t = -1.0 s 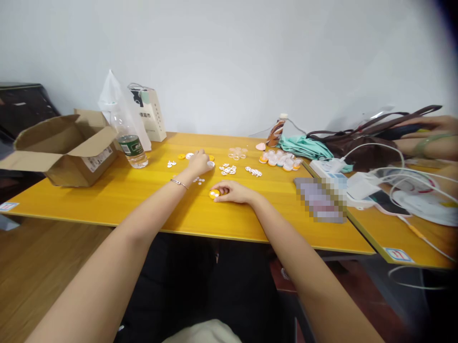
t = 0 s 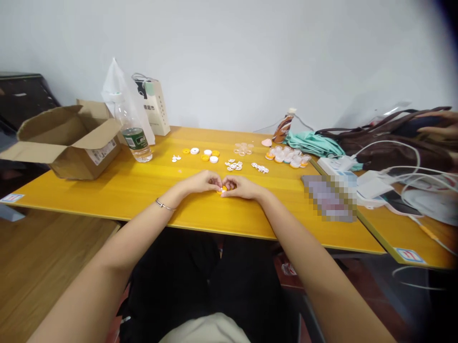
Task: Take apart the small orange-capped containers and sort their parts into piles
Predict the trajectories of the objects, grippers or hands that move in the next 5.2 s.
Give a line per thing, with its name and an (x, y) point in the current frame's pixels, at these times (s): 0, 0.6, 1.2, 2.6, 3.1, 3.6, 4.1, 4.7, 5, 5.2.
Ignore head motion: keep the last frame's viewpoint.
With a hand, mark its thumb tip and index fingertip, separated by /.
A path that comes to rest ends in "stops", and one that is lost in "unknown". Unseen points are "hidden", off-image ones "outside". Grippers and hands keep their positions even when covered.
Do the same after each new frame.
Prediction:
left hand: (222, 190)/(221, 189) (222, 189)/(221, 190) (212, 177)/(214, 178) (225, 189)/(224, 190) (226, 190)/(226, 189) (203, 175)/(203, 176) (219, 186)/(219, 185) (223, 187)/(219, 186) stops

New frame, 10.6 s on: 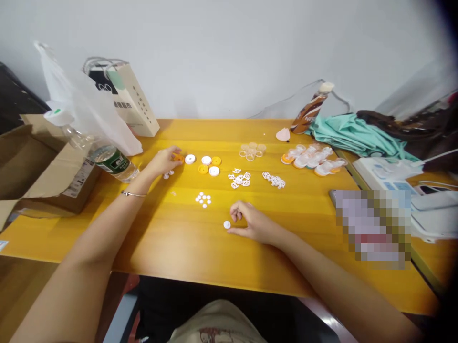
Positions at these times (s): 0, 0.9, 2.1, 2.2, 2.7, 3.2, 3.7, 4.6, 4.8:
small white plug: (227, 225) hidden (170, 173) (170, 174) (172, 175) stops
orange cap with white liner: hidden hidden (272, 190) (256, 197) (236, 212) (237, 214) (226, 223) (226, 225) (227, 227)
clear plastic vial: hidden hidden (280, 185) (263, 193) (239, 210) (243, 209) (236, 217) (237, 221) (237, 224)
left hand: (182, 162)/(182, 152) (229, 223)/(232, 227) (173, 175)/(175, 176) (172, 175)/(175, 175) (173, 177)/(175, 174) (220, 215)/(220, 197) (239, 229)/(229, 225) (238, 235)/(232, 228) (242, 237)/(231, 229)
right hand: (229, 231)/(234, 219) (300, 172)/(302, 169) (273, 187)/(275, 182) (259, 196)/(260, 190) (235, 215)/(235, 207) (231, 214)/(243, 209) (234, 224)/(246, 219) (239, 235)/(234, 219) (237, 233)/(238, 218)

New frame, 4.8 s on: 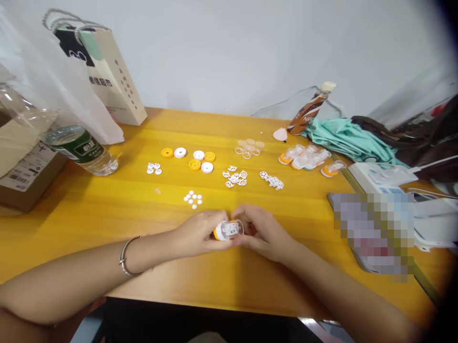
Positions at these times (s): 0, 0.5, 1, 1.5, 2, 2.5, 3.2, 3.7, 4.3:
clear plastic vial: (233, 229) (235, 230) (234, 230) (235, 230) (236, 237) (249, 224) (256, 150) stops
white lens holder stem: (230, 229) (232, 230) (232, 230) (232, 229) (235, 236) (234, 225) (229, 222) (229, 220) (258, 204)
left hand: (237, 244)/(224, 234) (235, 244)/(223, 234) (236, 244)/(223, 234) (234, 244)/(226, 234) (236, 252)/(227, 239) (237, 245)/(223, 234) (236, 243)/(227, 229) (232, 236)/(225, 229) (235, 243)/(227, 235)
right hand: (231, 239)/(233, 220) (232, 238)/(231, 222) (228, 238)/(242, 233) (230, 247)/(231, 222) (238, 249)/(232, 237) (245, 224)/(250, 211) (253, 157)/(262, 149) (221, 226)/(237, 230) (250, 203)/(247, 209)

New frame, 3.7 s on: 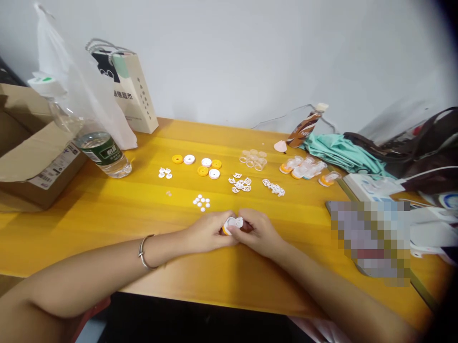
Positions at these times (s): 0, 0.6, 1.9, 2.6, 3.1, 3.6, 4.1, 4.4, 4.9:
orange cap with white liner: (228, 227) (231, 231) (235, 237) stops
white lens holder stem: (238, 222) (265, 207) (243, 220) (240, 217) (239, 222) (239, 222) (241, 223) (235, 211) (233, 209)
white perforated basket lid: hidden (269, 206) (248, 219) (242, 216) (242, 221) (242, 222) (244, 223) (242, 214) (240, 216)
left hand: (240, 237)/(233, 231) (244, 243)/(235, 237) (235, 226)/(244, 214) (233, 225)/(232, 226) (236, 228)/(246, 216) (232, 227)/(245, 215) (233, 228)/(248, 217) (232, 218)/(239, 206) (232, 217)/(236, 207)
right hand: (230, 228)/(245, 232) (258, 206)/(255, 212) (238, 223)/(236, 236) (240, 220)/(232, 219) (239, 223)/(233, 227) (241, 220)/(233, 215) (241, 219)/(233, 219) (245, 213)/(239, 213) (242, 225)/(239, 223)

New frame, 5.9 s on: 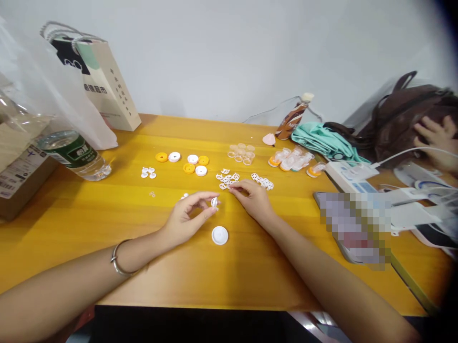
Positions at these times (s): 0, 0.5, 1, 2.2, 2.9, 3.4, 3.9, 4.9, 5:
white perforated basket lid: hidden (214, 201) (215, 205) (220, 207) (223, 210) (223, 212) (226, 204) (230, 192) (229, 189)
left hand: (214, 210)/(217, 196) (213, 207)/(217, 196) (212, 206)/(223, 201) (215, 210)/(214, 209) (217, 206)/(212, 199) (215, 207)/(219, 202) (220, 210)/(219, 207) (218, 208)/(216, 203) (219, 211)/(216, 204)
right hand: (231, 190)/(228, 188) (223, 207)/(220, 214) (218, 213)/(215, 211) (225, 210)/(220, 206) (227, 209)/(221, 203) (223, 216)/(221, 212) (225, 218)/(219, 218) (232, 190)/(226, 187) (225, 202)/(221, 196)

